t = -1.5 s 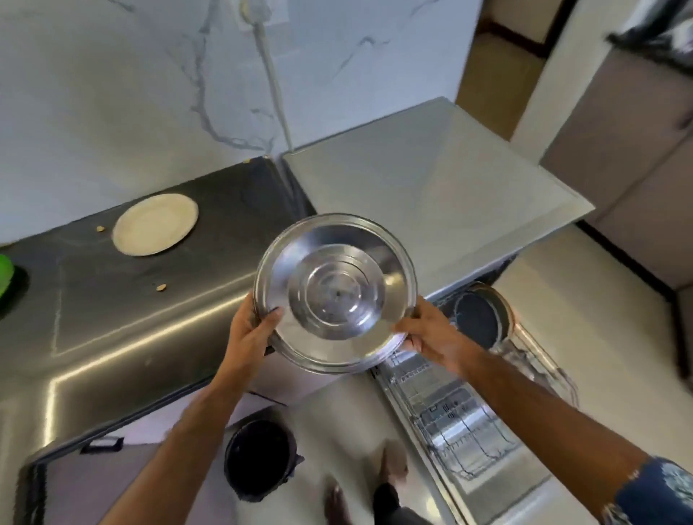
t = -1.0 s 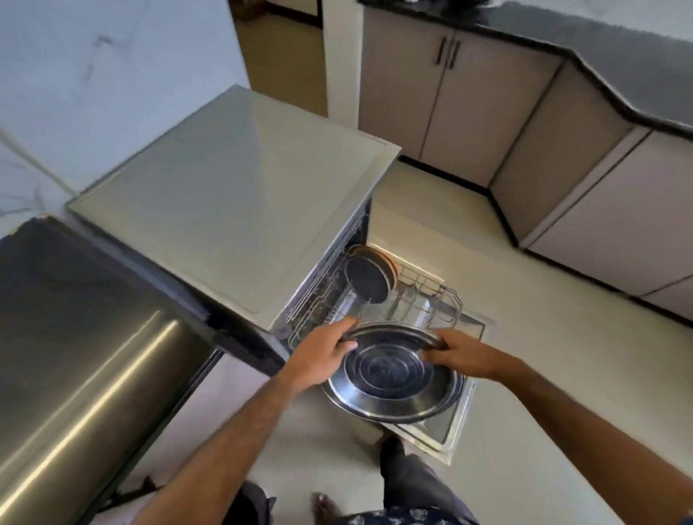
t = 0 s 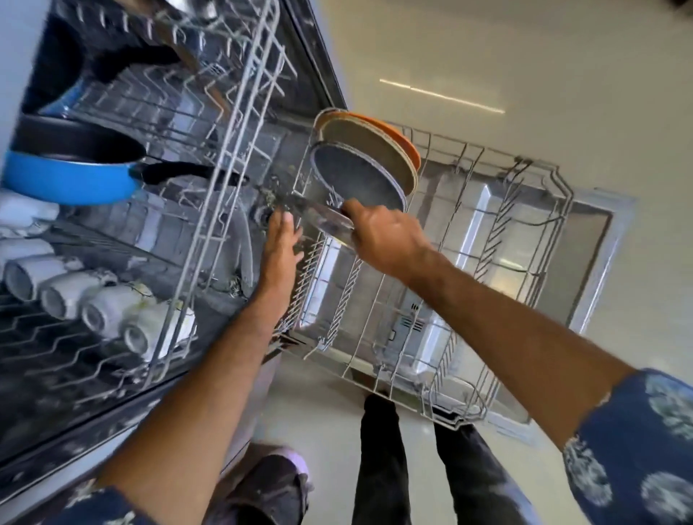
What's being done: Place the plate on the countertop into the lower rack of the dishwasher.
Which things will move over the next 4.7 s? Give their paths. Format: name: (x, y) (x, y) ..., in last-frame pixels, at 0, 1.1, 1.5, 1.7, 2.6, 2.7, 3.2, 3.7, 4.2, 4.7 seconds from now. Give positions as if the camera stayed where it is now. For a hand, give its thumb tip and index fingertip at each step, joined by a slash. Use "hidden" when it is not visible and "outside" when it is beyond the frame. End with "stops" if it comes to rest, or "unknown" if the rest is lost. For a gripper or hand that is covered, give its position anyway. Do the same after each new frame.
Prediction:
round steel plate: (323, 219) (305, 245) (321, 214) (322, 215) (326, 234) (325, 231) (343, 240) stops
left hand: (286, 215)/(278, 208) (282, 238)/(284, 231) (279, 202)/(281, 199) (272, 203)/(277, 194) (281, 219)/(281, 216) (283, 225)/(280, 222) (347, 340)/(318, 282) outside outside outside
right hand: (360, 224)/(350, 210) (326, 247)/(321, 234) (338, 211)/(331, 202) (328, 201)/(318, 187) (329, 267)/(339, 218) (334, 268)/(343, 215) (358, 335)/(353, 255) unknown

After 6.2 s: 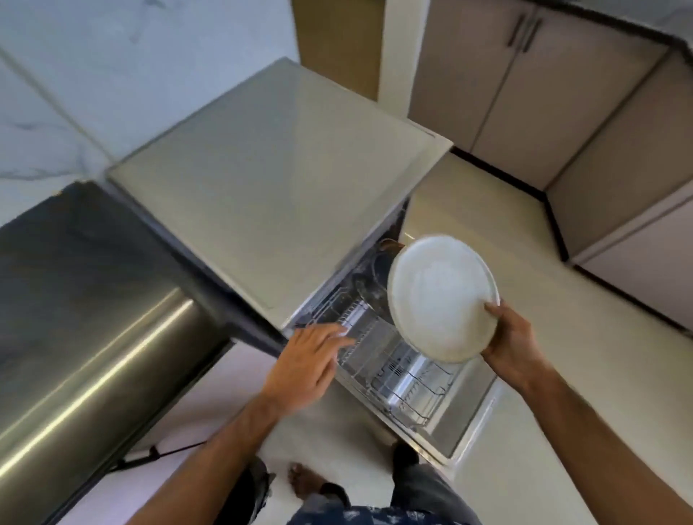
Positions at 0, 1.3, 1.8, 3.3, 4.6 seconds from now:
small cream plate: (443, 298) (383, 277) (390, 282) stops
left hand: (334, 357)/(350, 341) (394, 292)/(378, 270) (394, 292)/(380, 271) outside outside
right hand: (486, 307)/(477, 292) (394, 285)/(390, 273) (417, 298)/(413, 273) outside outside

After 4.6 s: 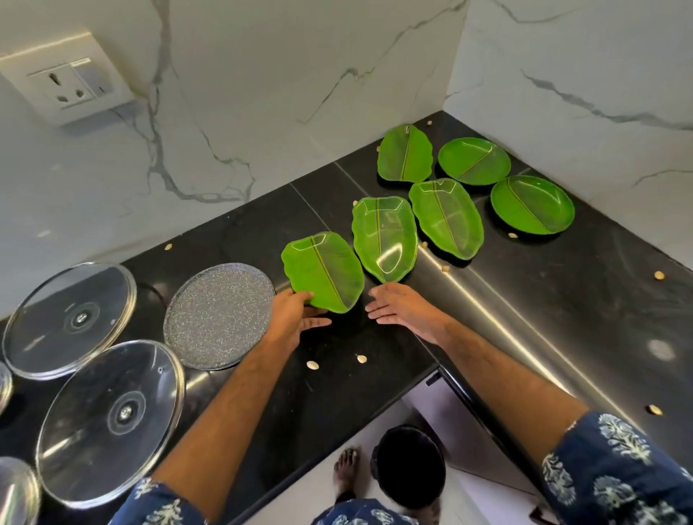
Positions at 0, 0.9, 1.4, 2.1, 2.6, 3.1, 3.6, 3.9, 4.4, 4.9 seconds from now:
green leaf-shaped plate: (323, 271) outside outside outside outside outside outside outside outside outside
left hand: (311, 297)/(316, 291) (564, 459)/(580, 447) outside outside outside outside outside outside outside outside
right hand: (371, 293)/(369, 297) outside/(641, 513) outside outside outside outside outside outside outside outside

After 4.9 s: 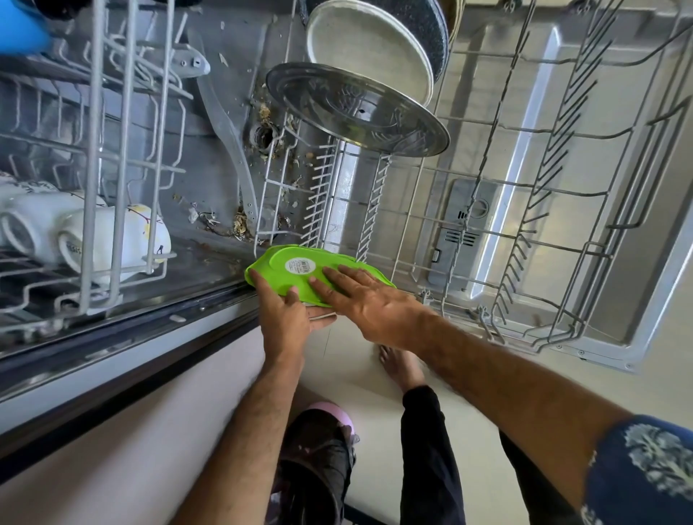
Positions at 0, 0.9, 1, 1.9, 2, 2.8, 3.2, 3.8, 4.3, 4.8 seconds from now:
left hand: (295, 290)/(253, 268) (305, 287)/(270, 265) (318, 293)/(288, 266) unknown
right hand: (352, 303)/(319, 278) (358, 303)/(353, 277) (375, 306)/(364, 279) unknown

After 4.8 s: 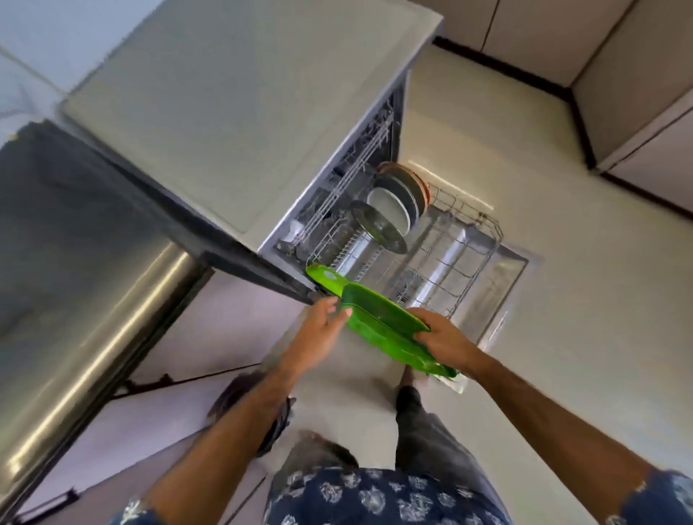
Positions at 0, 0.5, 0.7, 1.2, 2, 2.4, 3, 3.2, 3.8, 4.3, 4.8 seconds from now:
green leaf-shaped plate: (392, 329) (356, 284) (338, 276) (331, 274) (339, 269) (342, 279) stops
left hand: (351, 312)/(339, 303) (351, 279)/(348, 271) (332, 274)/(326, 268) (323, 269)/(318, 263) (337, 279)/(332, 269) (334, 328)/(320, 292) outside/(21, 505) outside outside outside outside
right hand: (418, 342)/(396, 318) (382, 306)/(364, 279) (367, 295)/(353, 274) (346, 291)/(342, 272) (353, 293)/(354, 271) (350, 326)/(351, 290) (114, 488)/(75, 441) outside outside outside outside

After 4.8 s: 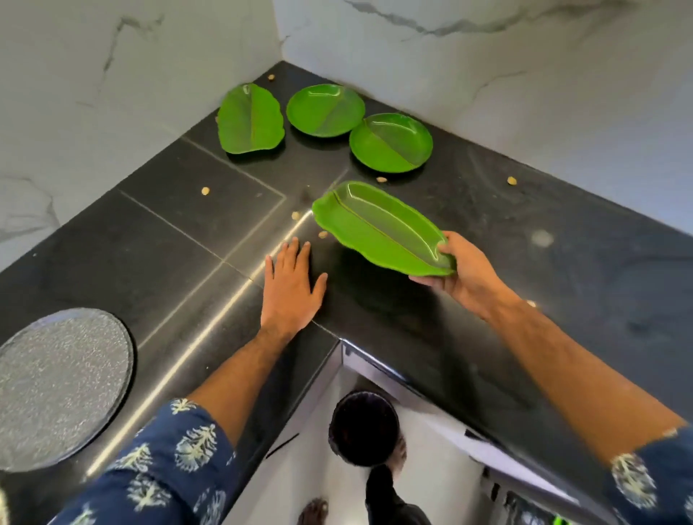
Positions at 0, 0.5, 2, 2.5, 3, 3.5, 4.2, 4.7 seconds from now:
green leaf-shaped plate: (382, 228) outside outside outside outside outside outside hidden
left hand: (322, 274)/(306, 246) (538, 485)/(535, 459) outside outside/(563, 523) outside/(572, 523) outside outside outside/(195, 496)
right hand: (436, 249)/(425, 240) outside outside outside outside outside outside outside/(316, 497)

